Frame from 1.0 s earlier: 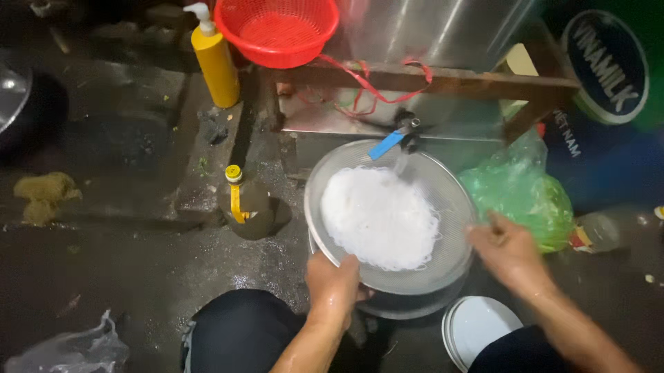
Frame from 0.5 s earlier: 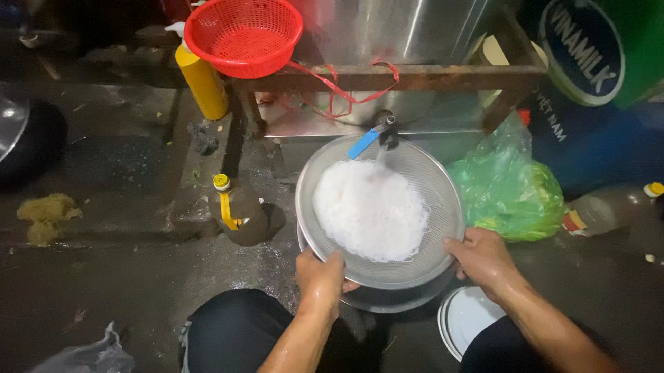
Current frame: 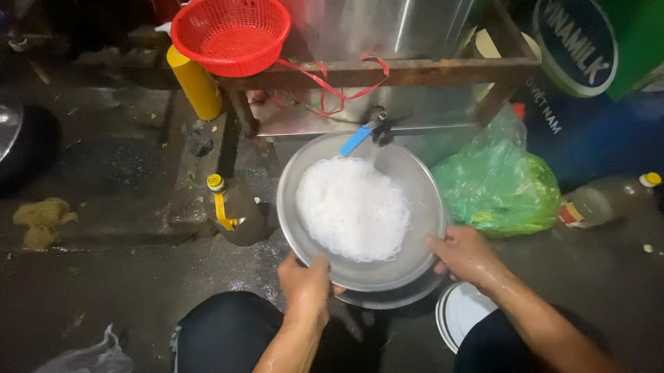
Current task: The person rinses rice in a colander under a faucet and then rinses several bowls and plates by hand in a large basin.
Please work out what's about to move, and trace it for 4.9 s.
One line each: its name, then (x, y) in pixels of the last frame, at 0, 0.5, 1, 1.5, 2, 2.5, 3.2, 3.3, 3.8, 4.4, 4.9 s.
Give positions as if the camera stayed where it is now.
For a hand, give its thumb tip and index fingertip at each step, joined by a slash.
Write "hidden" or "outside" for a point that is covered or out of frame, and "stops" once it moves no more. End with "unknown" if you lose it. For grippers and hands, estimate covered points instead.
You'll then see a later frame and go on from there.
metal mesh colander with white rice noodles: (362, 211) (343, 211) (357, 204) (388, 202) (385, 201) (362, 200) (344, 201) (348, 205) (379, 216) (390, 214) (383, 207)
left hand: (321, 266)/(322, 246) (312, 273)/(311, 254) (335, 260)/(322, 248) (356, 256)/(344, 242) (354, 255)/(341, 239) (340, 260)/(324, 245) (328, 264)/(311, 253) (331, 264)/(315, 252) (341, 276)/(339, 259) (349, 267)/(340, 248) (347, 261)/(334, 243)
right hand: (427, 238)/(430, 250) (410, 242)/(411, 249) (424, 241)/(429, 250) (451, 249)/(455, 259) (448, 249)/(459, 262) (438, 250)/(453, 258) (433, 236)/(445, 239) (436, 234)/(446, 235) (471, 213)/(476, 221) (477, 213)/(478, 208) (475, 214)/(476, 211)

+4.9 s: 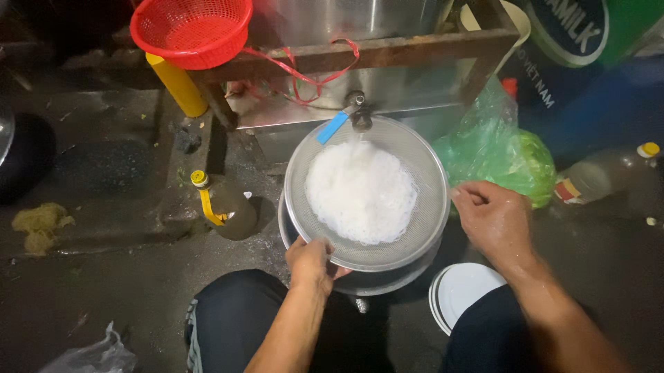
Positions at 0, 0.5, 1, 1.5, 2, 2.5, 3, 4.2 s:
metal mesh colander with white rice noodles: (367, 193) (340, 190) (323, 193) (323, 206) (338, 222) (353, 242) (344, 237) (318, 224)
blue faucet lever: (333, 127) (333, 127) (333, 127) (333, 127) (325, 130) (319, 108) (321, 109) hidden
left hand: (332, 249)/(321, 231) (321, 251)/(305, 235) (310, 255)/(292, 242) (298, 275)/(291, 252) (306, 288)/(304, 261) (311, 310)/(310, 296) (307, 302)/(304, 292) (254, 337)/(246, 311)
right hand: (458, 195)/(460, 191) (450, 193)/(451, 189) (437, 195)/(439, 192) (391, 204)/(389, 189) (328, 127)/(334, 130) (321, 117)/(341, 110) (421, 224)/(439, 202) (429, 237)/(439, 264)

